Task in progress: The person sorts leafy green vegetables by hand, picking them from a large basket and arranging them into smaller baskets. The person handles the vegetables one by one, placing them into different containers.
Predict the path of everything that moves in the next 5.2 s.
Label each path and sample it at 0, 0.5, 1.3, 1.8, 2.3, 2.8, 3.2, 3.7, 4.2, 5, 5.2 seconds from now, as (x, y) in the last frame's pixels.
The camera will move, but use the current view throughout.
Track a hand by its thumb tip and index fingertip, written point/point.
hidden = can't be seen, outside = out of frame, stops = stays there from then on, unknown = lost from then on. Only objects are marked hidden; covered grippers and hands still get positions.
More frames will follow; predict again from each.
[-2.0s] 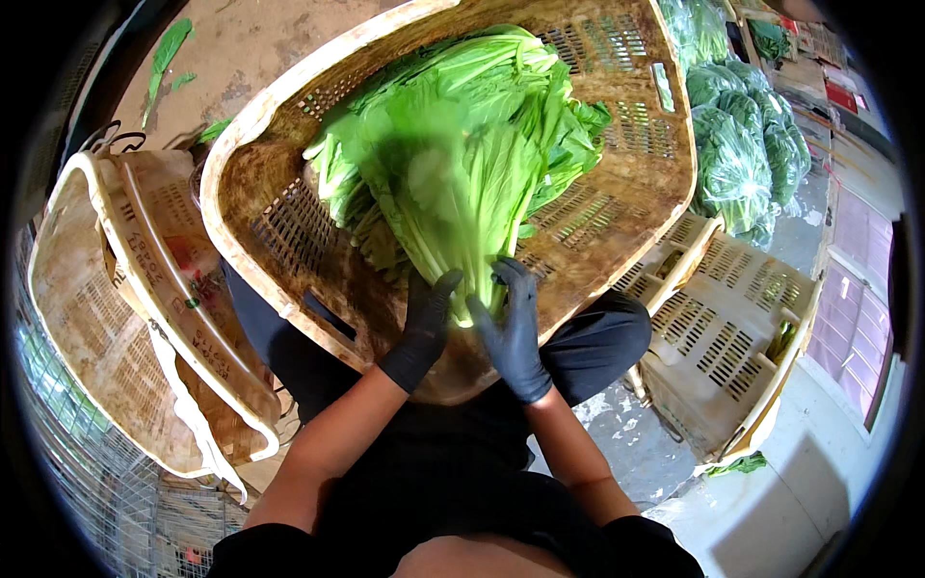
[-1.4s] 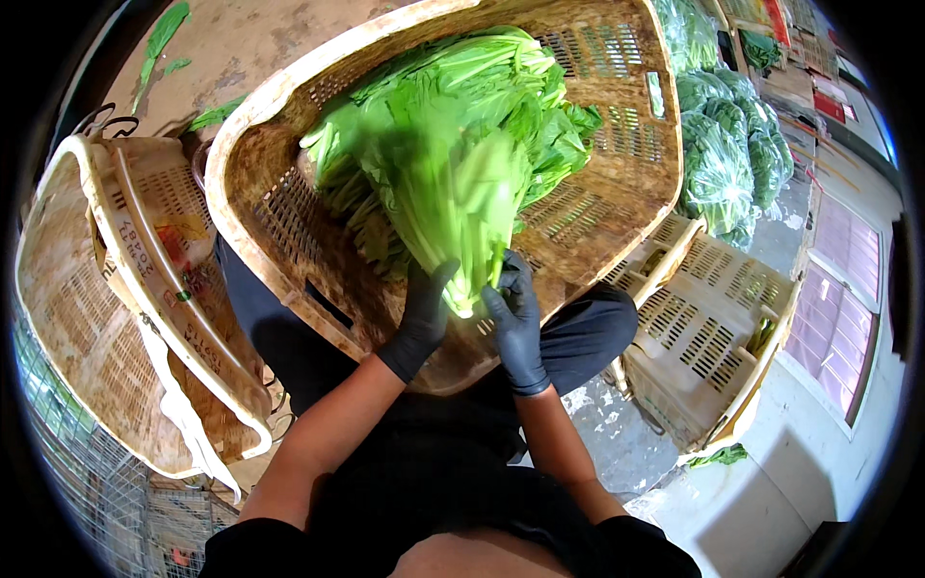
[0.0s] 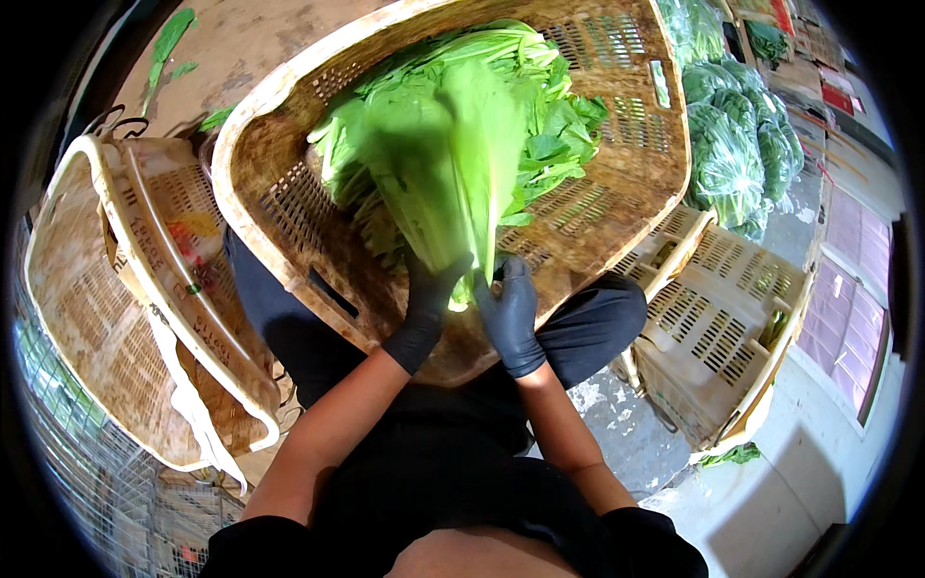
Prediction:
bunch of leafy greens: (448, 181) (440, 186) (551, 274) (518, 286) (487, 330) (510, 326) (691, 215) (697, 84) hidden hidden hidden
bunch of leafy greens: hidden hidden hidden hidden hidden hidden hidden hidden hidden (534, 103) (470, 170)
left hand: (464, 259)/(433, 233) (437, 251)/(433, 236) (618, 363)/(591, 349) (534, 249)/(541, 216) (511, 285)/(513, 278) (532, 292)/(541, 296) (735, 180)/(720, 154) (484, 90)/(467, 76) (449, 170)/(437, 120) (488, 177)/(493, 156) (479, 204)/(501, 206)
right hand: (477, 278)/(491, 270) (528, 289)/(521, 268) (628, 300)/(568, 193) (652, 240)/(612, 211) (566, 397)/(555, 380) (589, 350)/(622, 312) (743, 241)/(792, 222) (612, 72)/(614, 60) (511, 29)/(536, 27) (608, 142)/(623, 121) (529, 294)/(518, 252)

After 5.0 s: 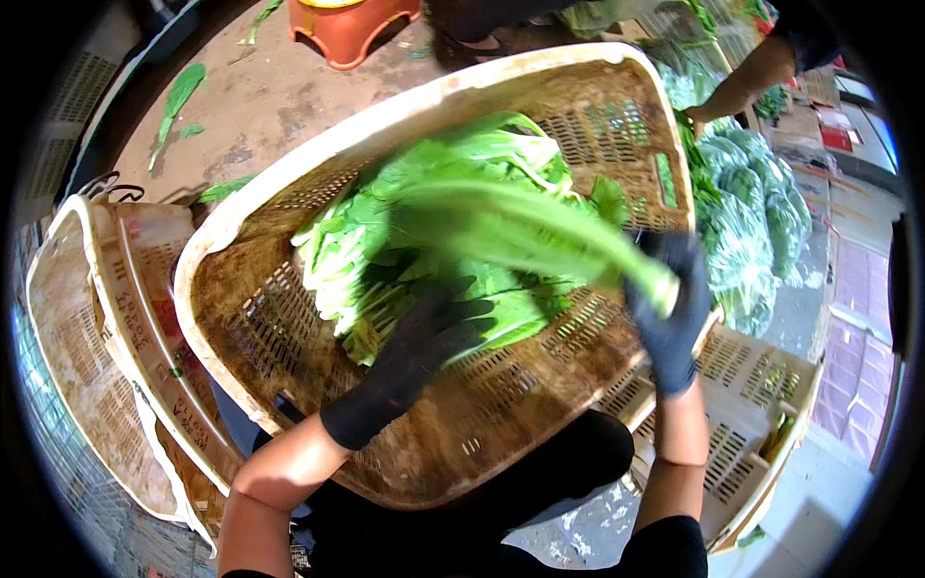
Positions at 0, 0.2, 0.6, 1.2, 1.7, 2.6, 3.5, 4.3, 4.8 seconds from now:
bunch of leafy greens: (520, 234) (446, 310) (391, 326) (415, 324) (398, 352) (387, 337) (392, 331) (404, 346) (422, 336)
left hand: (461, 326)/(472, 295) (453, 348)/(482, 343) (381, 409)/(385, 372) (412, 427)/(410, 398) (415, 413)/(419, 399) (388, 421)/(402, 400) (394, 411)/(420, 390) (407, 397)/(431, 378) (413, 412)/(437, 388)
right hand: (603, 281)/(623, 255) (497, 449)/(487, 410) (542, 147)/(568, 141) (578, 156)/(585, 147) (577, 394)/(596, 387) (557, 157)/(553, 165) (646, 187)/(655, 155) (465, 449)/(474, 438) (577, 177)/(585, 176)

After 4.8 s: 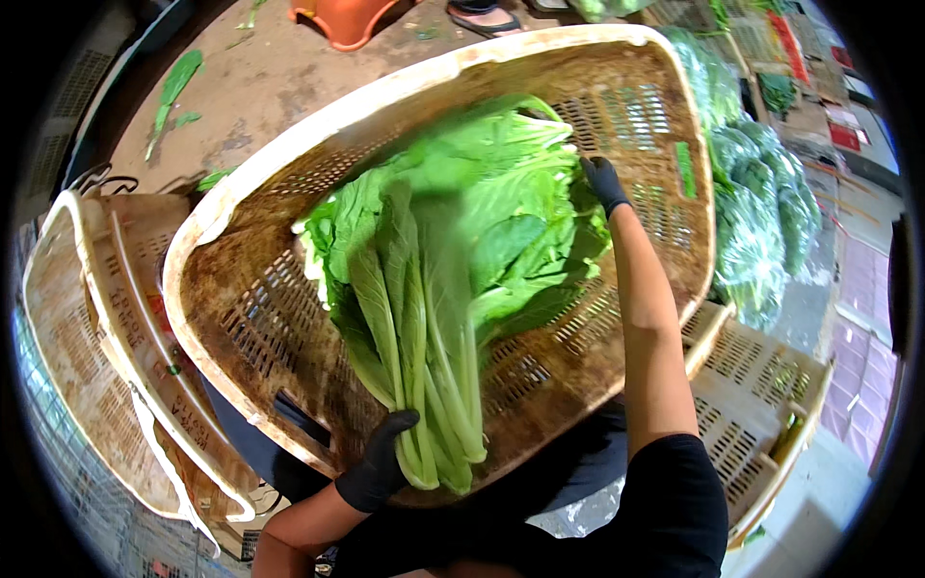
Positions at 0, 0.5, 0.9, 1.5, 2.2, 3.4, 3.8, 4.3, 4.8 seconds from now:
bunch of leafy greens: (412, 332) (397, 338) (408, 328) (417, 311) (423, 322) (412, 312) (534, 391) (472, 396) (469, 379)
left hand: (407, 415)/(431, 386) (398, 411)/(424, 378) (413, 409)/(445, 392) (417, 384)/(438, 369) (417, 384)/(429, 364) (395, 381)/(417, 363) (548, 562)/(595, 515) (477, 527)/(492, 354) (434, 404)/(454, 320)
right hand: (568, 157)/(577, 156) (575, 168)/(581, 146) (695, 382)/(764, 368) (467, 453)/(467, 450) (465, 433)/(465, 402) (464, 343)/(433, 328) (542, 421)/(519, 339) (541, 396)/(510, 350) (596, 388)/(558, 344)

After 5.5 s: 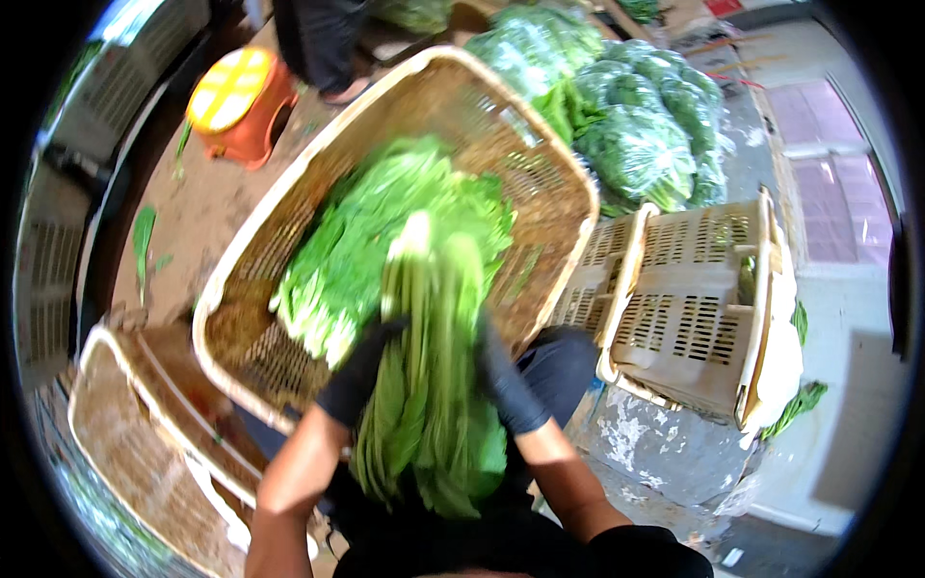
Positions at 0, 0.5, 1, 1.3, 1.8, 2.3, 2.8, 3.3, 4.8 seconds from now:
bunch of leafy greens: (431, 368) (612, 168) (557, 106) stops
bunch of leafy greens: hidden hidden hidden hidden (389, 204) (395, 191) (392, 248) (361, 268) (292, 337)
left hand: (409, 322)/(418, 306) (644, 43)/(604, 50) (348, 301)/(338, 288) (404, 356)/(396, 328) (404, 363)/(392, 336) (400, 337)/(388, 314) (357, 311)/(366, 297) (355, 353)/(358, 339) (322, 380)/(307, 364)
right hand: (465, 349)/(482, 304) (713, 134)/(706, 130) (433, 162)/(441, 157) (414, 161)/(444, 149) (413, 162)/(443, 152) (425, 158)/(448, 139) (436, 307)/(432, 282) (399, 326)/(392, 302) (448, 374)/(435, 358)

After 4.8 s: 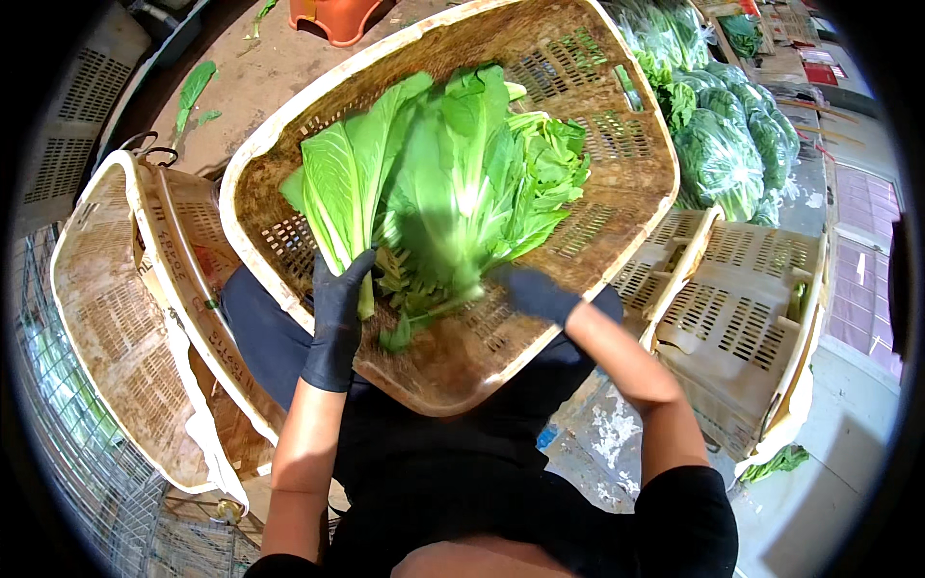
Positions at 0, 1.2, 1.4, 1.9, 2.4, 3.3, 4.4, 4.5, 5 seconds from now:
bunch of leafy greens: (347, 195) (373, 248) (355, 238) (368, 231) (388, 238) (387, 237) (442, 289) (446, 254) (424, 269)
left hand: (366, 254)/(351, 234) (377, 286)/(382, 275) (355, 288)/(366, 275) (357, 274)/(385, 259) (362, 285)/(395, 270) (369, 279)/(400, 261) (454, 372)/(477, 329) (569, 458)/(541, 367) (442, 227)/(433, 210)
right hand: (495, 296)/(485, 276) (452, 247)/(465, 231) (445, 251)/(476, 228) (546, 239)/(539, 239) (419, 302)/(437, 273) (550, 202)/(541, 155) (481, 324)/(453, 217) (499, 296)/(488, 166) (506, 199)/(494, 179)

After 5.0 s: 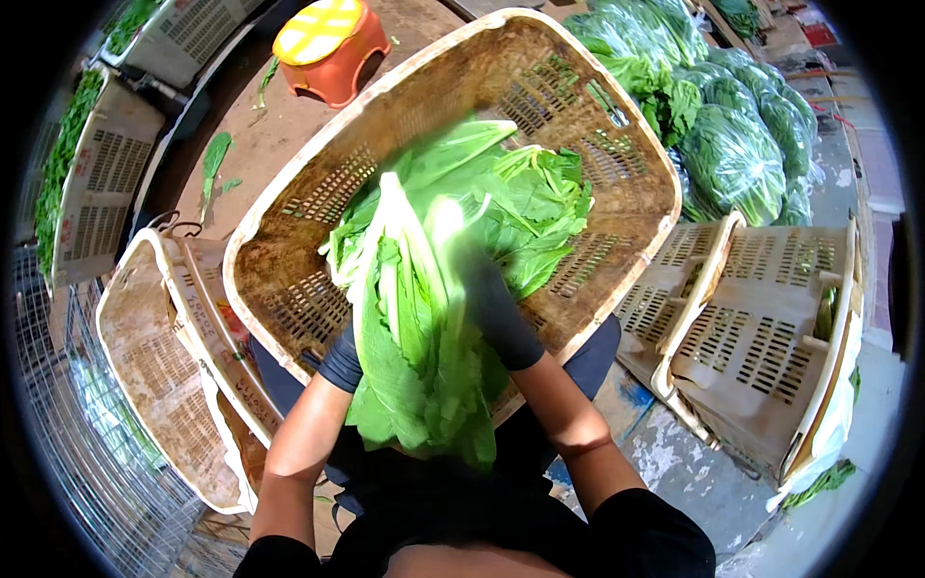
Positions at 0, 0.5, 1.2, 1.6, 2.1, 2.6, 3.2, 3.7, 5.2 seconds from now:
bunch of leafy greens: (416, 325) (470, 311) (635, 82) stops
bunch of leafy greens: hidden hidden hidden hidden hidden hidden (524, 192) (433, 185) (377, 270)
left hand: (404, 292)/(404, 274) (465, 272)/(474, 258) unknown
right hand: (449, 263)/(447, 240) (470, 369)/(499, 301) (771, 149)/(786, 149) (548, 171)/(556, 161) (500, 231)/(513, 205) (577, 174)/(594, 189) (588, 152)/(589, 150) (491, 287)/(474, 269) (651, 178)/(684, 139)

